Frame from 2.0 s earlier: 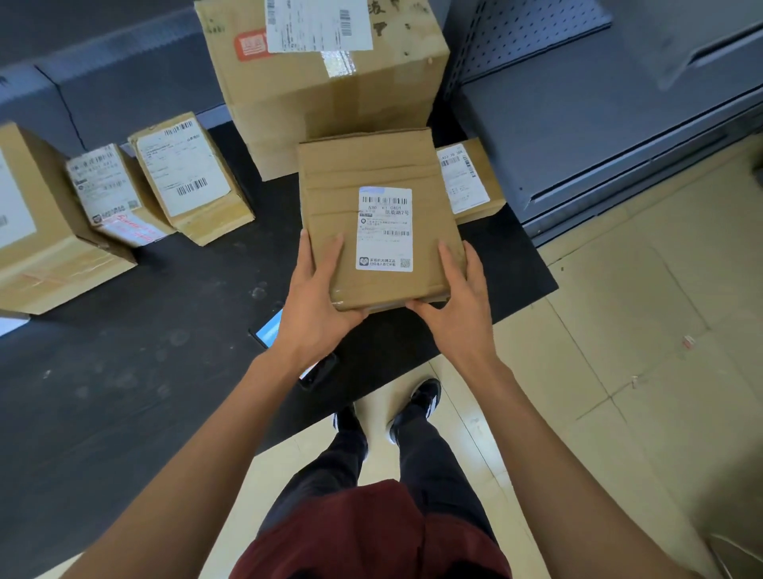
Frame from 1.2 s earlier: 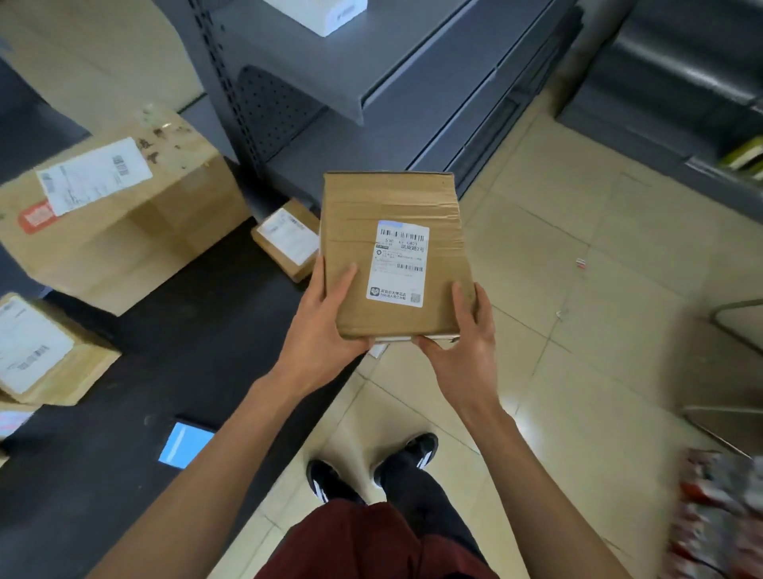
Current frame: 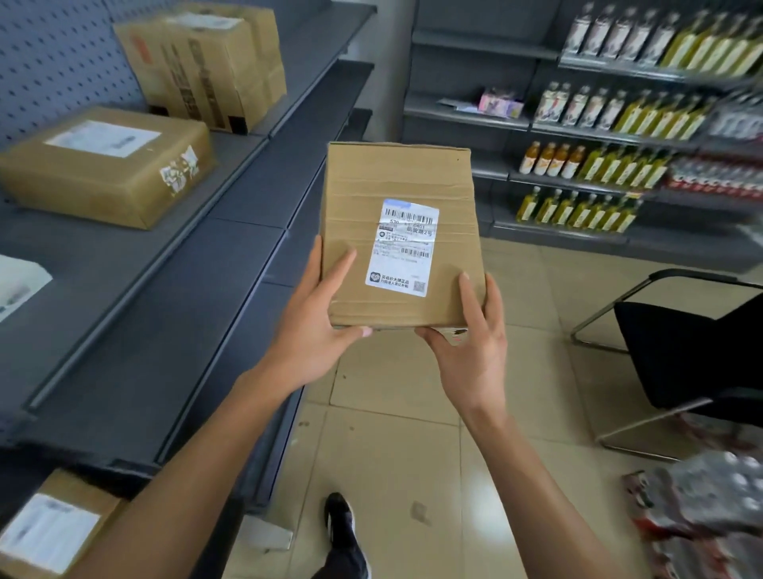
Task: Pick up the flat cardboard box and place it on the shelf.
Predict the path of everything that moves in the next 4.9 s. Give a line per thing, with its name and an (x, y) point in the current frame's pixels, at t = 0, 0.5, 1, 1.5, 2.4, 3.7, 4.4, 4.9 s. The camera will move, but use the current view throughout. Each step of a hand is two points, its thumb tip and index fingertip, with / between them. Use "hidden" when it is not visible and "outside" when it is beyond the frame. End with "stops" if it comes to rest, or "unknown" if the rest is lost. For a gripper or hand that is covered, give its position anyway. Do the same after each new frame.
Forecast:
flat cardboard box with white-green tape: (402, 235) (403, 171) (415, 147) (423, 110) (403, 52) (300, 37) (273, 56) (270, 54)
left hand: (369, 334)/(352, 247) (372, 234)/(360, 160) (396, 186)/(388, 125) (416, 144)/(404, 91) (397, 79)/(384, 37) (332, 41)/(304, 15) (312, 39)/(279, 24) (312, 36)/(281, 24)
right hand: (421, 330)/(464, 276) (412, 235)/(451, 191) (428, 192)/(456, 154) (442, 144)/(464, 109) (419, 78)/(433, 45) (341, 42)/(336, 14) (315, 41)/(305, 18) (314, 38)/(303, 17)

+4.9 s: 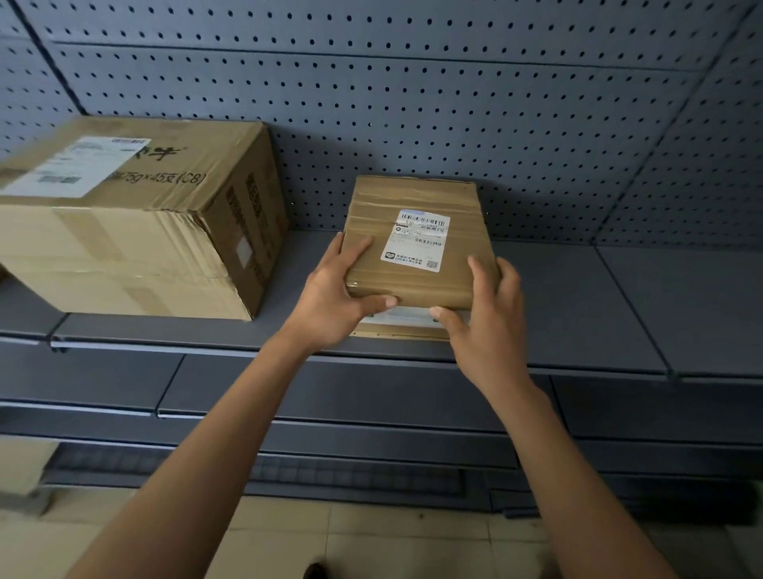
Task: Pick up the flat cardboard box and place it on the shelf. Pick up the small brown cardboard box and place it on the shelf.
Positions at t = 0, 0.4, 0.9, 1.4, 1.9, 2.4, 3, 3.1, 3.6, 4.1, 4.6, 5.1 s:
left hand: (398, 301)/(368, 236) (376, 309)/(346, 249) (276, 353)/(258, 301) outside outside outside outside outside outside outside outside outside
right hand: (434, 307)/(475, 258) (437, 315)/(460, 262) (395, 321)/(395, 284) (25, 444)/(10, 387) outside outside outside outside outside outside outside outside

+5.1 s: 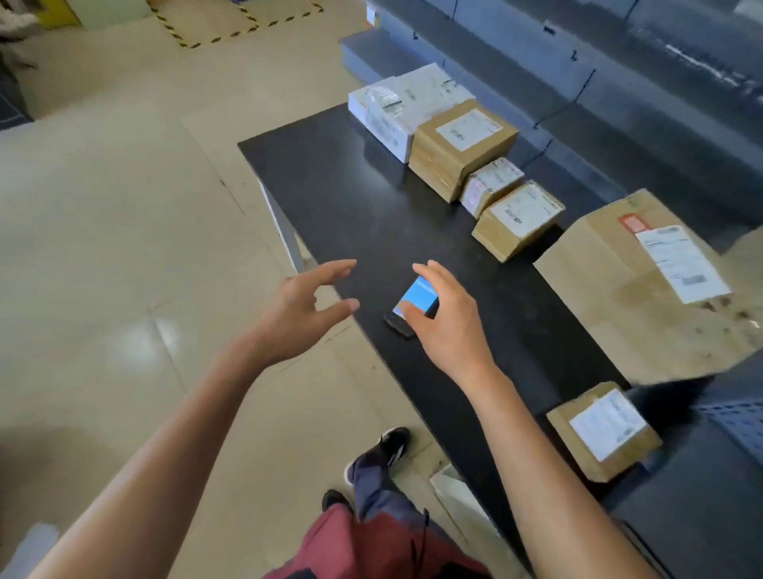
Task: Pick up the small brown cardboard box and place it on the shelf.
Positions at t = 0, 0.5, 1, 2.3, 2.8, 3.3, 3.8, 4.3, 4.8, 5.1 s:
black smartphone: (412, 306) (412, 306) (412, 306) (477, 328) (567, 436) (609, 480) (611, 465) (605, 462) (581, 437) (534, 397)
left hand: (354, 299)/(353, 260) (425, 258)/(431, 235) (431, 252)/(442, 243) (449, 273)/(461, 273) (530, 373)/(548, 371) (561, 420)/(586, 412) (540, 419)/(569, 414) (543, 420)/(569, 415) (543, 394)/(559, 387) (523, 355)/(532, 349)
right hand: (403, 302)/(415, 265) (449, 289)/(465, 267) (419, 313)/(450, 308) (447, 326)/(498, 344) (531, 423)/(589, 464) (570, 469)/(622, 507) (572, 457)/(612, 486) (569, 457)/(609, 487) (539, 435)/(596, 463) (497, 400)/(554, 417)

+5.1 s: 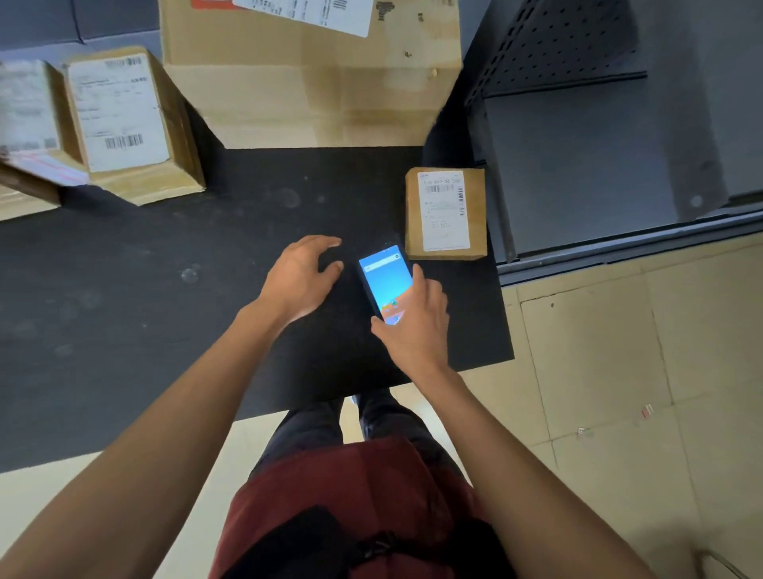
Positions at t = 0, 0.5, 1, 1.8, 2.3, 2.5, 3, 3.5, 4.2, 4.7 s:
small brown cardboard box: (446, 212) (446, 212) (446, 212) (446, 210) (463, 212) (496, 228) (693, 343) outside outside outside
black smartphone: (386, 284) (350, 275) (369, 293) (369, 293) (369, 293) (369, 293) (369, 293) (369, 293) hidden hidden
left hand: (337, 262)/(336, 241) (296, 278)/(294, 255) (338, 256)/(339, 233) (422, 243)/(432, 222) (414, 230)/(427, 212) (434, 247)/(451, 228) (635, 342)/(666, 323) outside outside outside
right hand: (371, 318)/(414, 269) (339, 307)/(377, 263) (373, 293)/(396, 265) (455, 261)/(476, 217) (454, 268)/(487, 232) (483, 290)/(519, 258) (650, 410)/(725, 397) outside outside outside

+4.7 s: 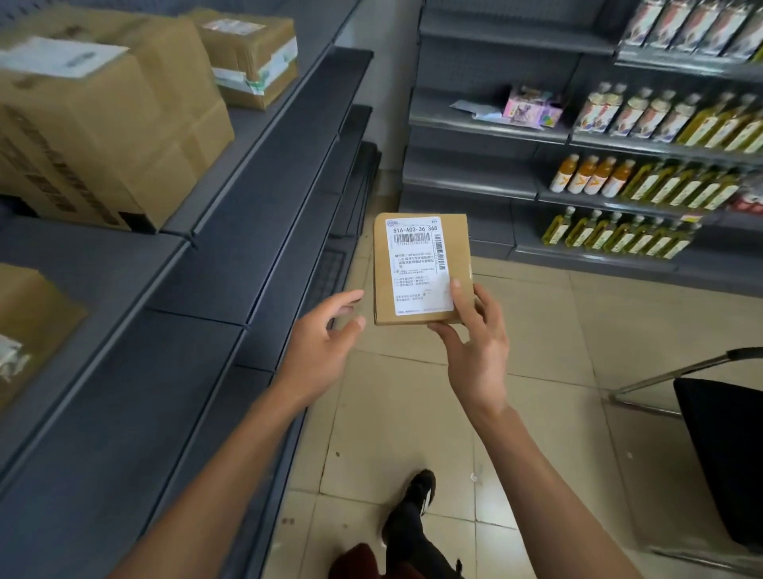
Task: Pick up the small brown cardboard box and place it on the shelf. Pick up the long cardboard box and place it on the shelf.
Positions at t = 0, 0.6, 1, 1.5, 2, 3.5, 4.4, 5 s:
small brown cardboard box: (422, 269) (436, 161) (420, 99) (413, 54) (412, 24) (272, 23) outside hidden
left hand: (360, 318)/(362, 289) (390, 204)/(391, 183) (380, 129)/(383, 109) (377, 78)/(378, 61) (386, 47)/(384, 33) (291, 35)/(280, 24) (305, 16)/(290, 9) (356, 94)/(339, 88)
right hand: (439, 327)/(458, 283) (452, 207)/(462, 168) (435, 142)/(444, 103) (427, 96)/(433, 56) (424, 55)/(429, 25) (293, 36)/(278, 18) (296, 1)/outside (333, 60)/(323, 61)

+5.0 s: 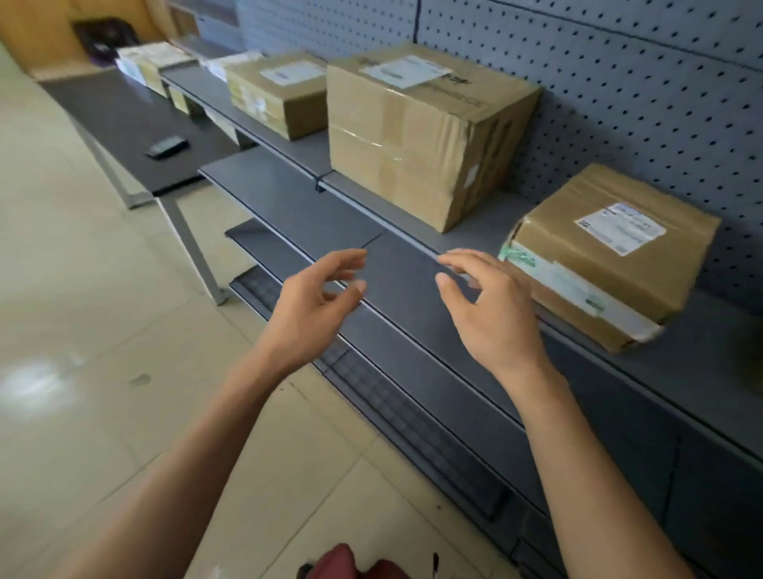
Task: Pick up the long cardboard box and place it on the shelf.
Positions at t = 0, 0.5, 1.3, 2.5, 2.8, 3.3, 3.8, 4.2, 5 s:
left hand: (359, 281)/(365, 253) (110, 258)/(97, 224) (45, 155)/(29, 135) outside (16, 63)/(14, 52) (54, 56)/(59, 48) (106, 59)/(115, 54) (138, 58)/(147, 54) (164, 80)/(176, 83)
right hand: (446, 274)/(439, 257) (195, 229)/(191, 208) (99, 134)/(95, 122) (51, 77)/(57, 60) (72, 72)/(82, 55) (98, 70)/(112, 54) (137, 83)/(154, 74) (159, 100)/(178, 94) (159, 136)/(185, 145)

